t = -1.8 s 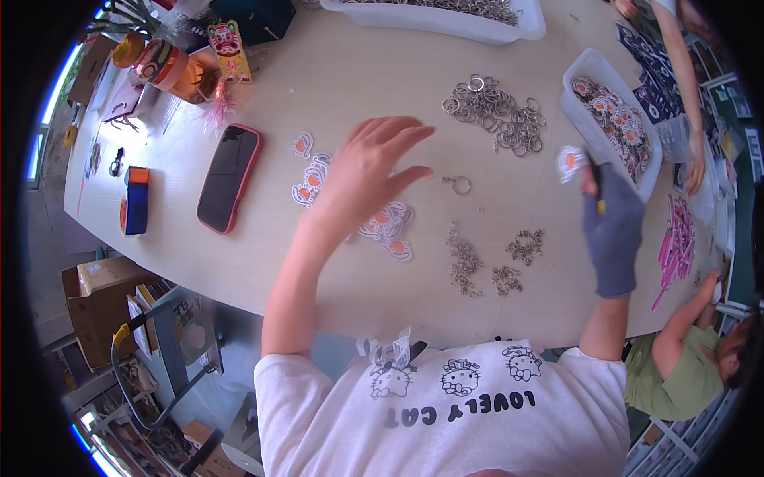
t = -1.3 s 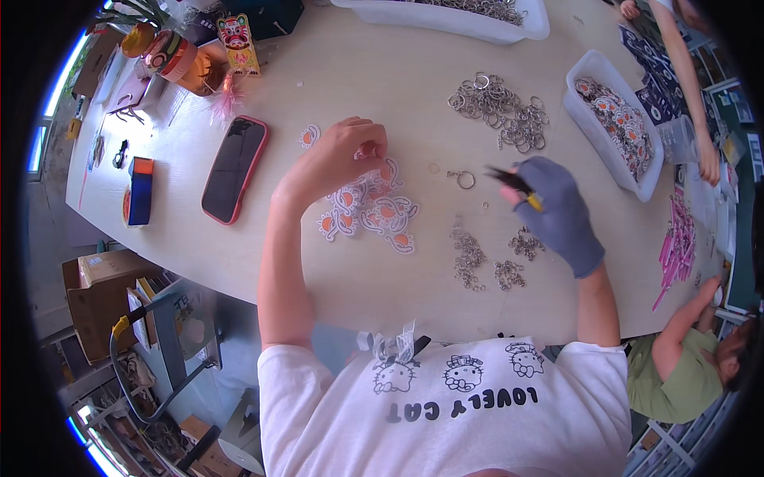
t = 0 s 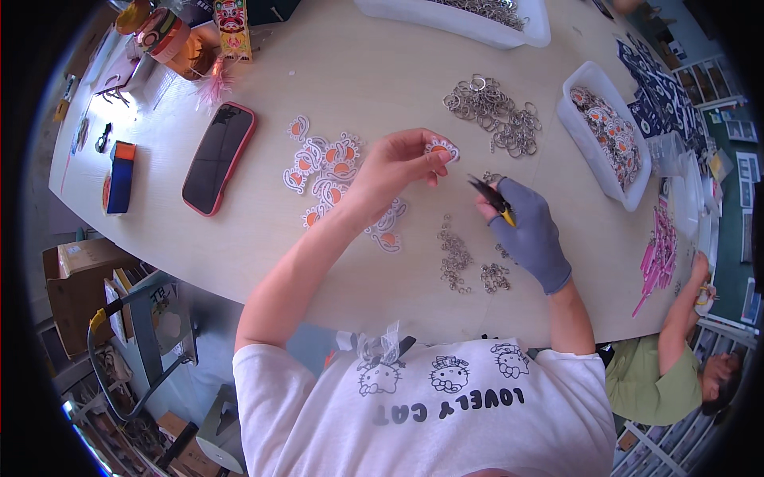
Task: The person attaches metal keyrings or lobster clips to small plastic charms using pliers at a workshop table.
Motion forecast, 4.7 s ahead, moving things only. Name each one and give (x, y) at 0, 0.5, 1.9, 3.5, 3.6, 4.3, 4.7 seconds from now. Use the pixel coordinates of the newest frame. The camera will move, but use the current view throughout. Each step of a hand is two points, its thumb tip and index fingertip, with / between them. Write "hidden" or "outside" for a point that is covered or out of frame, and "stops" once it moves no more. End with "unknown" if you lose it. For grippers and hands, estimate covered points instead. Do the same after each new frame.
yellow-handled pliers: (493, 199) (517, 172) (505, 197) (562, 207) (560, 207) (563, 209) (554, 227)
white and orange charm: (443, 149) (470, 195) hidden (473, 210) (470, 209) (472, 209) (467, 199)
metal keyring with chain: hidden hidden (594, 222) (531, 217) (527, 218) (529, 220) (510, 229)
left hand: (449, 155)/(453, 154) (478, 203)/(479, 193) (461, 202)/(472, 196) (485, 213)/(492, 208) (485, 213)/(492, 207) (487, 214)/(492, 209) (479, 206)/(486, 196)
right hand: (485, 207)/(493, 203) (496, 187)/(496, 175) (493, 208)/(500, 202) (544, 210)/(531, 216) (544, 214)/(531, 220) (546, 219)/(538, 225) (532, 243)/(534, 238)

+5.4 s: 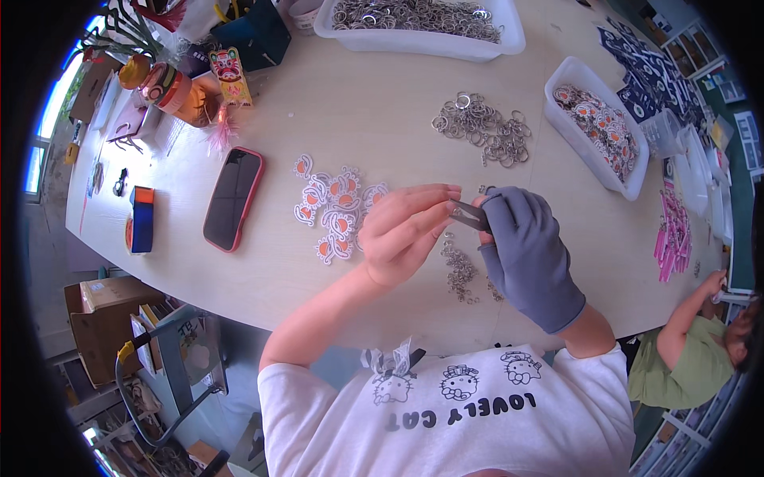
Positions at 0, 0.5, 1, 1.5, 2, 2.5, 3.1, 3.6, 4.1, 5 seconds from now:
yellow-handled pliers: (473, 217) (468, 224) (638, 146) (503, 199) (460, 233) (522, 189) (505, 222) (507, 190) (513, 188) (510, 196)
white and orange charm: hidden hidden (377, 196) (388, 167) (412, 170) (417, 166) (436, 187) (458, 199) (453, 188) (466, 214)
left hand: (454, 217)/(452, 204) (445, 218)/(447, 206) (379, 206)/(387, 171) (399, 167)/(397, 161) (420, 159)/(419, 158) (422, 160)/(420, 152) (446, 183)/(445, 172) (463, 189)/(456, 186) (457, 182)/(450, 177) (470, 207)/(471, 202)
right hand: (483, 234)/(484, 203) (479, 231)/(487, 222) (628, 146)/(635, 140) (503, 206)/(509, 192) (468, 239)/(468, 221) (506, 198)/(510, 185) (499, 229)/(509, 217) (481, 209)/(484, 200) (484, 210)/(490, 196) (483, 224)/(491, 208)

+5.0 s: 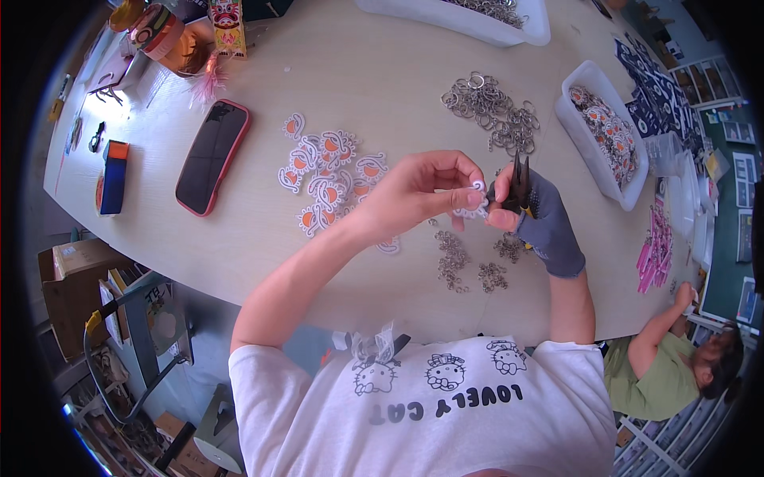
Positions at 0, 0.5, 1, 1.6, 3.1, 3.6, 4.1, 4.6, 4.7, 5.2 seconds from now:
yellow-handled pliers: (521, 187) (519, 203) (517, 178) (544, 172) (517, 196) (486, 206) (487, 218) (629, 176) (601, 181) (503, 202)
white and orange charm: (473, 200) (468, 192) (458, 180) (461, 197) (453, 184) (440, 194) (440, 196) hidden hidden hidden
white and orange charm: hidden hidden hidden hidden hidden hidden hidden hidden (370, 169) (453, 158)
left hand: (479, 193)/(479, 188) (475, 198)/(481, 185) (464, 183)/(471, 175) (472, 197)/(478, 190) (460, 187)/(475, 176) (461, 201)/(468, 189) (463, 207)/(475, 195) (371, 183)/(382, 149) (369, 181)/(378, 152) (460, 162)/(461, 168)
right hand: (489, 213)/(497, 197) (490, 192)/(500, 186) (518, 182)/(525, 170) (526, 178)/(518, 180) (516, 206)/(526, 184) (494, 223)/(508, 198) (493, 235)/(506, 211) (626, 175)/(634, 171) (596, 181)/(602, 180) (485, 210)/(495, 196)

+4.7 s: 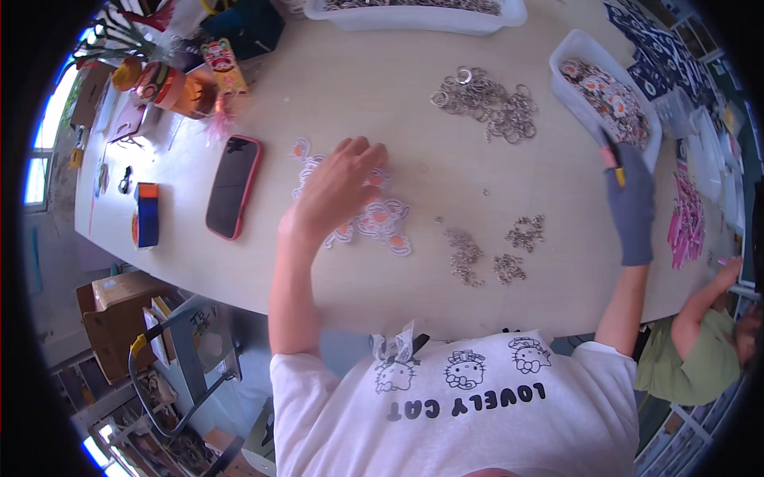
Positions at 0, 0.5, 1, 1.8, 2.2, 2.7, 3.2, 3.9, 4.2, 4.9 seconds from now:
yellow-handled pliers: (612, 155) (508, 191) (528, 185) (539, 187) (534, 190) (531, 186) (509, 132) (521, 134) (520, 158) (528, 165)
white and orange charm: (377, 178) (448, 156) (467, 179) (469, 186) (474, 194) (470, 194) (455, 177) (457, 180) (457, 178) (453, 175)
metal keyring with chain: hidden hidden hidden hidden hidden hidden hidden (492, 151) (487, 167) (493, 172)
left hand: (379, 188)/(382, 161) (453, 159)/(459, 164) (473, 185)/(476, 184) (480, 199)/(482, 190) (484, 206)/(487, 200) (481, 203)/(479, 194) (466, 182)/(466, 174) (463, 184)/(467, 174) (465, 181)/(469, 172) (462, 177)/(466, 168)
right hand: (607, 156)/(615, 154) (491, 203)/(500, 187) (496, 197)/(513, 176) (503, 199)/(521, 186) (500, 205)/(519, 189) (496, 198)/(510, 192) (511, 137)/(516, 122) (503, 149)/(502, 152) (500, 170)/(503, 169) (508, 175)/(508, 175)

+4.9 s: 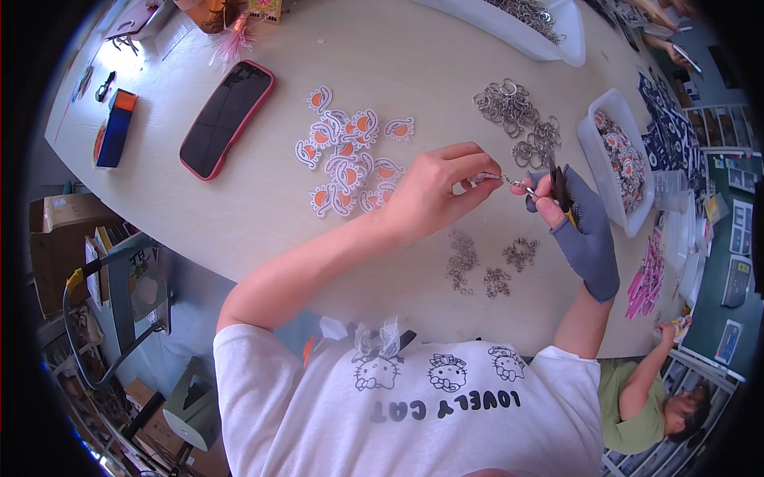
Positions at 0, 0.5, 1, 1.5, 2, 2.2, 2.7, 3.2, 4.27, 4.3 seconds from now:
yellow-handled pliers: (561, 194) (566, 191) (563, 187) (566, 182) (566, 185) (567, 186) (564, 198) (562, 213) (569, 197) (571, 198)
metal keyring with chain: (526, 190) (531, 189) (528, 185) (531, 183) (530, 185) (531, 185) (529, 195) (528, 207) (531, 194) (532, 195)
right hand: (540, 198)/(539, 198) (544, 198)/(543, 196) (542, 195)/(539, 194) (545, 191)/(541, 191) (544, 193)/(542, 195) (545, 194)/(544, 196) (542, 204)/(543, 202) (540, 215)/(542, 210) (547, 204)/(548, 202) (547, 207)/(547, 203)

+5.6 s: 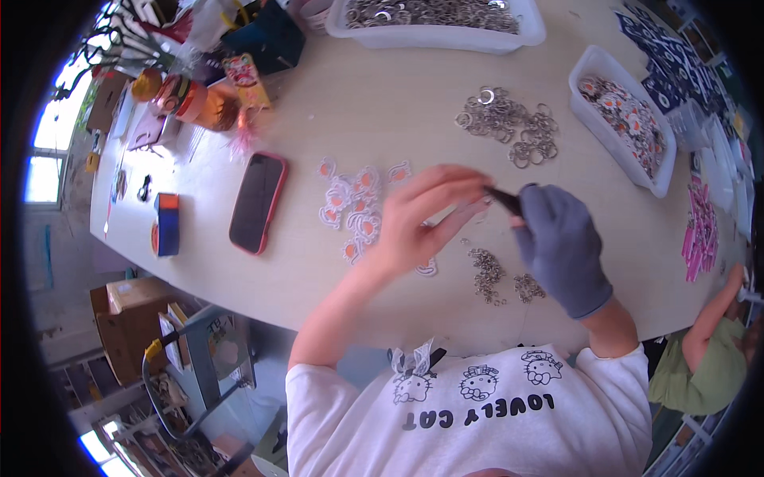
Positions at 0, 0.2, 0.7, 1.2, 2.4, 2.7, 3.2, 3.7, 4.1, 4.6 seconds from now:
yellow-handled pliers: (506, 200) (653, 165) (651, 206) (614, 220) (545, 212) (552, 200) (551, 213) (558, 206) (565, 207) (549, 223)
white and orange charm: (468, 200) (635, 136) hidden hidden hidden hidden hidden hidden hidden hidden
white and orange charm: (427, 266) (427, 266) (427, 266) (427, 266) (500, 206) (502, 209) (502, 214) (506, 219) (504, 224) (501, 225)
pile of white and orange charms: (361, 209) (361, 209) (400, 207) (423, 152) (407, 160) stops
left hand: (471, 208)/(470, 178) (369, 163)/(355, 125) (437, 260)/(420, 184) (461, 206)/(464, 157) (510, 197)/(502, 185) (514, 208)/(511, 194) (517, 212)/(510, 198) (517, 221)/(515, 204) (519, 230)/(518, 214) (509, 229)/(513, 219)
right hand: (519, 217)/(534, 204) (647, 152)/(654, 147) (642, 205)/(646, 188) (604, 219)/(610, 210) (525, 224)/(525, 218) (530, 217)/(537, 196) (529, 226)/(539, 204) (531, 229)/(544, 207) (535, 231)/(550, 207) (527, 221)/(540, 209)

